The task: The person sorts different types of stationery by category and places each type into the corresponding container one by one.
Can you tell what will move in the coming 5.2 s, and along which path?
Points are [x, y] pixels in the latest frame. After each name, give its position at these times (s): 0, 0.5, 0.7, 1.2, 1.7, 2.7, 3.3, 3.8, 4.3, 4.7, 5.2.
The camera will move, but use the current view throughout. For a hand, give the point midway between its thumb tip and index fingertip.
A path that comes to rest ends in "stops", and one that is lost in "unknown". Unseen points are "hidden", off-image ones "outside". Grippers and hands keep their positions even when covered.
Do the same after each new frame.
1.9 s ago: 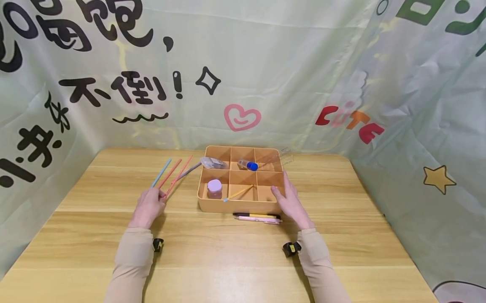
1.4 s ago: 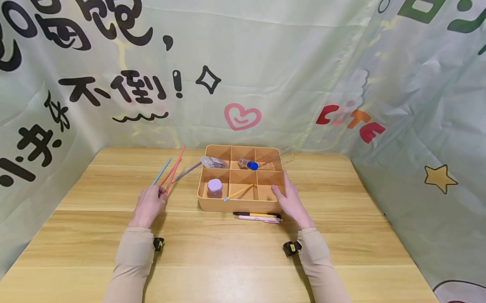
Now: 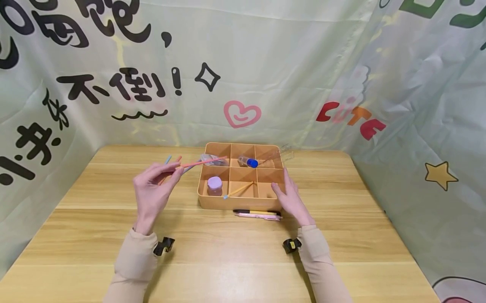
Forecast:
red pencil: [200, 163] [211, 171] [214, 173] [226, 180] [233, 185] [235, 189] stops
left hand: [183, 167] [198, 173] [205, 176] [218, 183] [227, 191] [230, 197] [231, 198] [231, 198] [231, 197] [214, 183] [178, 172]

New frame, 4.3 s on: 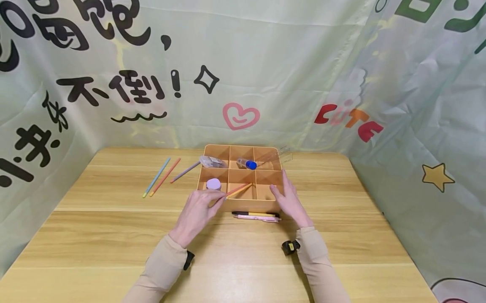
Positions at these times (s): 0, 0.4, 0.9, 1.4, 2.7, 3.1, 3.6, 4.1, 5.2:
purple pencil: [186, 172] [186, 172] [186, 172] [187, 172] [187, 172] [186, 174] [181, 169] [176, 164] [192, 146]
left hand: [230, 199] [213, 185] [177, 174] [177, 177] [181, 181] [178, 186] [176, 190] [173, 182] [187, 167]

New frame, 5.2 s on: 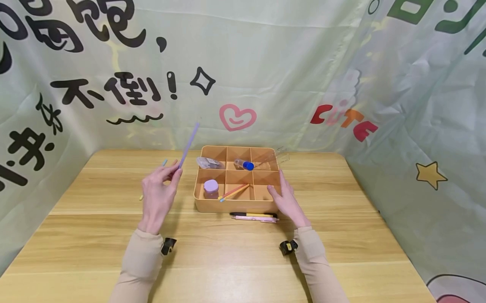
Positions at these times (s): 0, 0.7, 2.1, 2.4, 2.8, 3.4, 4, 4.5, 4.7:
purple pencil: [188, 147] [213, 160] [227, 182] [230, 186] [231, 190] [231, 192] [234, 197] stops
left hand: [184, 169] [201, 175] [221, 190] [226, 193] [228, 195] [230, 198] [232, 200] [218, 189] [195, 181]

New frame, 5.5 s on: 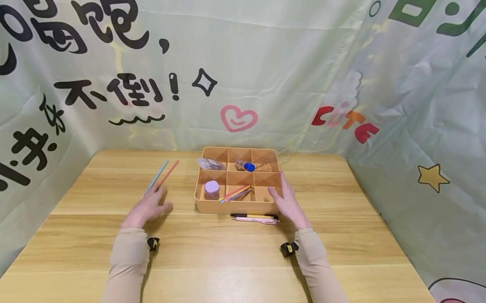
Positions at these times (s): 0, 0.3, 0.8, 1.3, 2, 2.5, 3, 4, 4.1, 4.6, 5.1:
red pencil with yellow eraser: [164, 179] [164, 179] [164, 179] [165, 180] [162, 185] [166, 186] [165, 183] [166, 163] [168, 162] [176, 158] [180, 155]
left hand: [173, 197] [173, 198] [171, 199] [169, 202] [161, 204] [160, 203] [158, 202] [161, 184] [162, 182] [167, 177] [169, 173]

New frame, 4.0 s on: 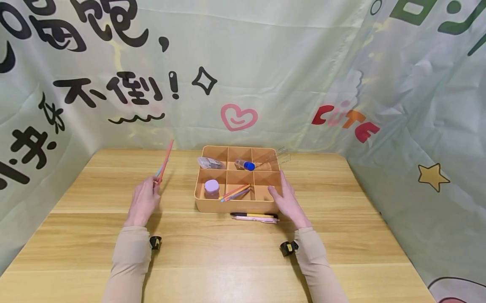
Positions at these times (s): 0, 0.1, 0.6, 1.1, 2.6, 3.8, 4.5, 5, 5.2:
red pencil with yellow eraser: [166, 162] [168, 161] [175, 157] [180, 154] [209, 162] [225, 179] [230, 185] [232, 188] [232, 190]
left hand: [160, 183] [161, 181] [166, 176] [168, 172] [191, 173] [215, 185] [224, 192] [226, 194] [228, 195]

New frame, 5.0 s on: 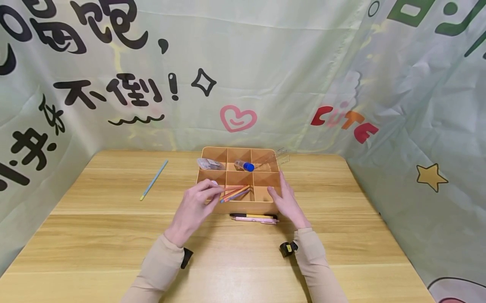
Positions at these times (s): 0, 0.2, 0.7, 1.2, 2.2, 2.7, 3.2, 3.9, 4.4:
left hand: [226, 195] [227, 195] [230, 196] [179, 180] [163, 196] [162, 201] [156, 205] [154, 202] [153, 196]

